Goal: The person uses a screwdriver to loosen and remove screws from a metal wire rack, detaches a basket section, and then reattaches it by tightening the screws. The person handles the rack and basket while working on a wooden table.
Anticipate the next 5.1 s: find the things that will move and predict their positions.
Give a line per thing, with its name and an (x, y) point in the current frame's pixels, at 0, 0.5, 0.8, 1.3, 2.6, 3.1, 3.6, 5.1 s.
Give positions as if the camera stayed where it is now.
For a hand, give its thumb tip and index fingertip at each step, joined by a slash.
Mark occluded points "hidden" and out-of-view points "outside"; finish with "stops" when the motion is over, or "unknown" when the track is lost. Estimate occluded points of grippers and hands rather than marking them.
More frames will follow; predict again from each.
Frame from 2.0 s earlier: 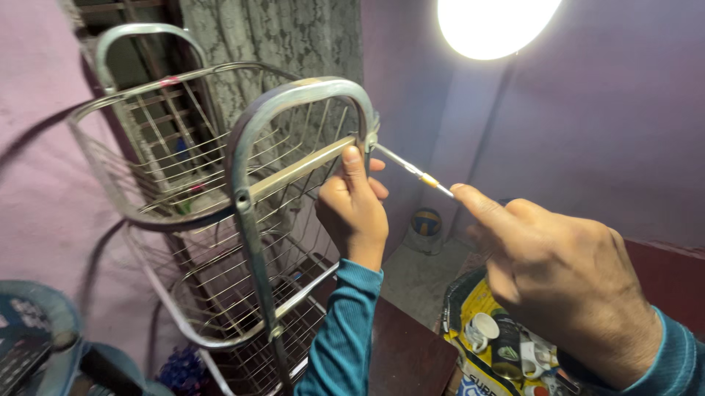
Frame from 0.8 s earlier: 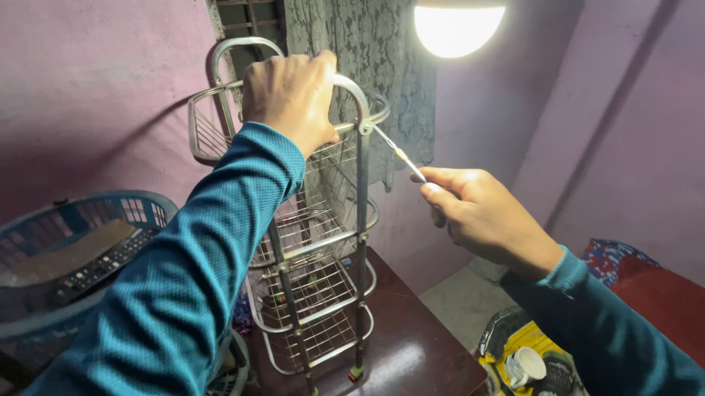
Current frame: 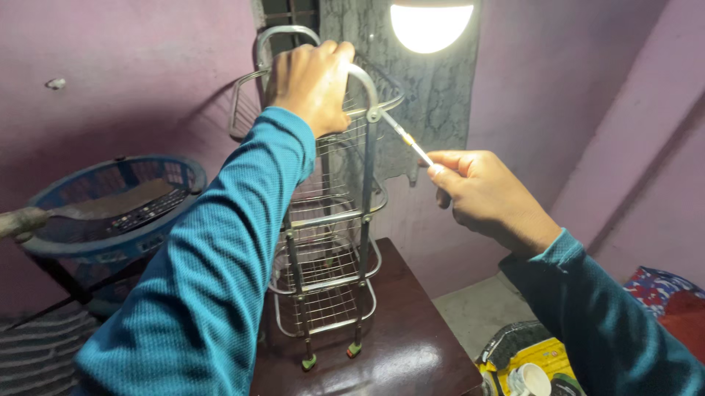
purple-handled screwdriver: (428, 162) (424, 169) (425, 164) (419, 167) (404, 174) (416, 172) (413, 166) (425, 171)
left hand: (338, 111)/(342, 67) (350, 112)/(344, 70) (348, 112)/(346, 69) (350, 110)/(344, 72) (354, 112)/(345, 80) (355, 115)/(345, 82) (357, 112)/(346, 84) (355, 113)/(344, 88)
right hand: (431, 170)/(416, 161) (426, 178)/(419, 157) (429, 177)/(424, 153) (418, 176)/(418, 154) (402, 188)/(391, 161) (412, 183)/(404, 154) (414, 177)/(406, 149) (431, 192)/(421, 156)

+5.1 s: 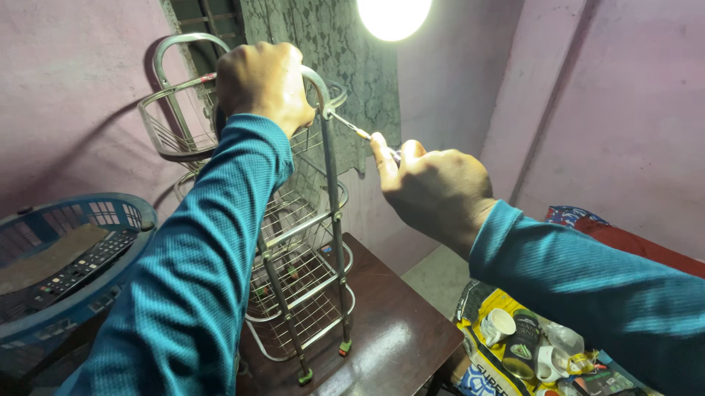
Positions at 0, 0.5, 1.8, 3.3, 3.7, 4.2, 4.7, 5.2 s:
purple-handled screwdriver: (392, 153) (381, 144) (375, 148) (395, 151) (340, 204) (250, 291) (237, 172) (241, 176)
tiered metal wire rack: (280, 215) (279, 215) (281, 212) (302, 192) (307, 179) stops
left hand: (302, 111)/(285, 87) (306, 110)/(286, 88) (314, 104)/(288, 83) (283, 122)/(264, 75) (321, 183)/(270, 166) (284, 239)/(277, 240) (273, 129)/(253, 123) (268, 133)/(256, 129)
right hand: (405, 171)/(384, 140) (386, 161)/(362, 140) (372, 153)/(372, 164) (378, 146)/(383, 176) (372, 190)/(370, 195) (329, 89)/(340, 84) (270, 121)/(278, 137) (268, 105)/(272, 127)

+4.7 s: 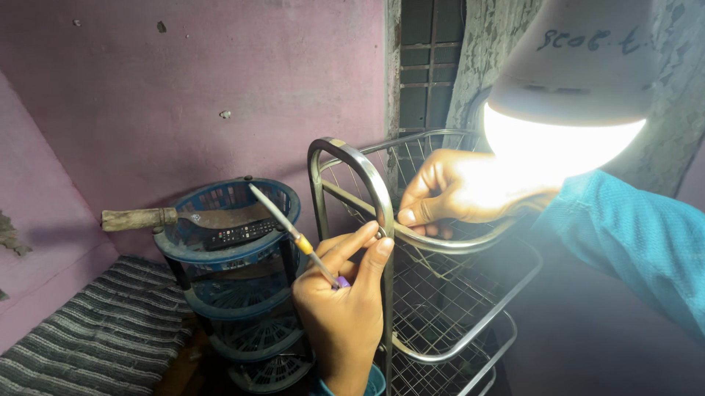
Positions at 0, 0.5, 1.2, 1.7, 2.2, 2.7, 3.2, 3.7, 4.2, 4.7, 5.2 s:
purple-handled screwdriver: (324, 271) (325, 276) (347, 271) (335, 253) (334, 247) stops
left hand: (385, 241)/(370, 226) (378, 244)/(371, 232) (376, 241)/(372, 234) (366, 225)/(379, 241) (385, 230)/(392, 225) (383, 231)/(388, 225) stops
right hand: (401, 222)/(406, 237) (404, 208)/(402, 227) (408, 227)/(409, 235) (406, 221)/(404, 233) (404, 211)/(424, 241) (404, 206)/(417, 237) (409, 221)/(415, 240) (410, 220)/(420, 242) (413, 216)/(416, 221) (404, 219)/(419, 243) (405, 210)/(416, 241)

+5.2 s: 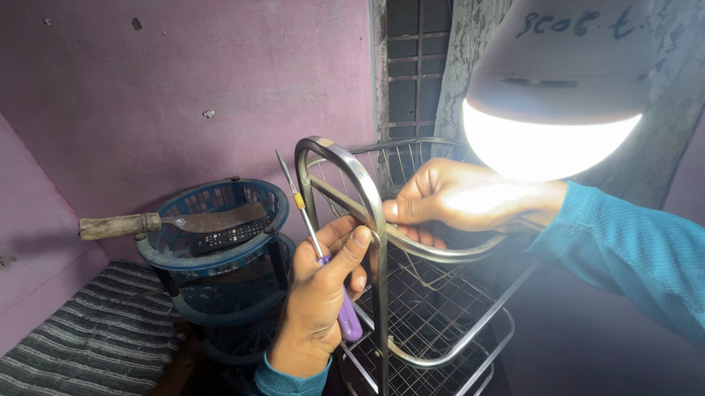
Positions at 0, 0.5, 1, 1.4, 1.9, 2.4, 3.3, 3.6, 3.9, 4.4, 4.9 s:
purple-handled screwdriver: (316, 244) (316, 244) (316, 245) (317, 245) (318, 246) (307, 249) (307, 254) (311, 252) (308, 246) (275, 284) (263, 329)
small metal nut: hidden hidden (394, 223) (393, 217) (400, 212) (432, 192) (481, 216) (474, 213) (436, 227) (367, 315) (319, 373)
left hand: (367, 231)/(372, 225) (365, 229)/(369, 225) (365, 230)/(369, 223) (365, 230)/(370, 224) (367, 230)/(370, 225) (366, 232)/(367, 228) (376, 240)/(368, 233) (377, 237)/(369, 227) (376, 238)/(364, 233) (321, 288)/(328, 284) (277, 320)/(298, 330)
right hand: (390, 209)/(401, 240) (393, 206)/(397, 235) (402, 208)/(396, 220) (400, 212)/(387, 218) (409, 217)/(392, 203) (445, 202)/(442, 180) (487, 216)/(496, 205) (481, 214)/(485, 202) (436, 233)/(450, 214) (354, 327)/(397, 292) (320, 379)/(326, 370)

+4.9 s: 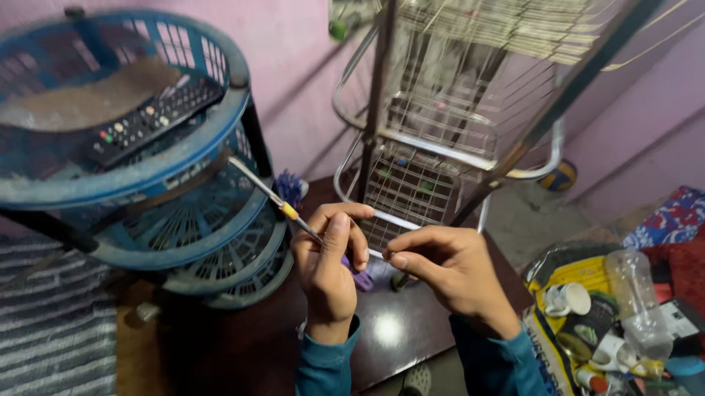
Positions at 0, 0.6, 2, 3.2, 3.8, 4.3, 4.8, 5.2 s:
purple-handled screwdriver: (315, 234) (303, 283) (432, 189) (694, 90) outside outside outside outside
tiered metal wire rack: (446, 116) (446, 116) (446, 116) (573, 89) (657, 59) outside (599, 41) (573, 24)
left hand: (337, 214)/(367, 215) (311, 273)/(335, 272) (514, 175)/(479, 156) outside outside outside outside outside
right hand: (399, 259)/(395, 247) (359, 318)/(358, 318) (608, 191)/(586, 175) outside outside outside outside outside

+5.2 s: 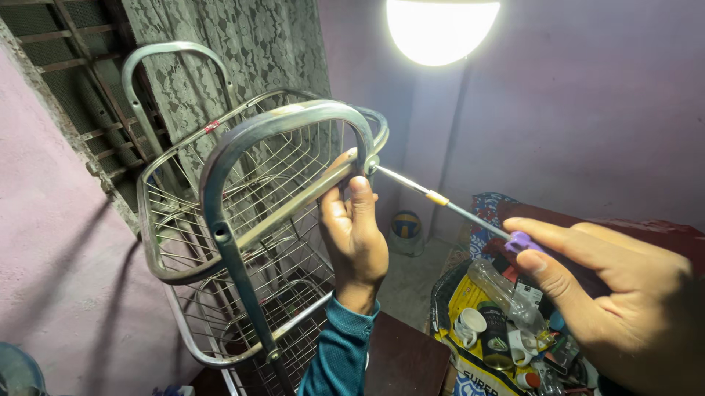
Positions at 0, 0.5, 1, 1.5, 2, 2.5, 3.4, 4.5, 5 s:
purple-handled screwdriver: (496, 231) (496, 227) (501, 230) (503, 229) (478, 232) (504, 228) (470, 227) (454, 207) (451, 225)
tiered metal wire rack: (262, 242) (257, 246) (253, 247) (254, 248) (254, 255) (265, 272) stops
left hand: (357, 181)/(353, 153) (363, 180)/(352, 151) (368, 178)/(358, 154) (370, 177)/(361, 155) (363, 176)/(348, 153) (347, 187)/(337, 161) (350, 184)/(344, 163) (358, 188)/(347, 171) (357, 187)/(345, 167)
right hand: (527, 260)/(518, 224) (521, 256)/(516, 217) (525, 261)/(524, 218) (532, 260)/(529, 220) (501, 257)/(469, 231) (524, 251)/(491, 212) (490, 261)/(461, 215) (482, 240)/(444, 192) (450, 232)/(409, 199)

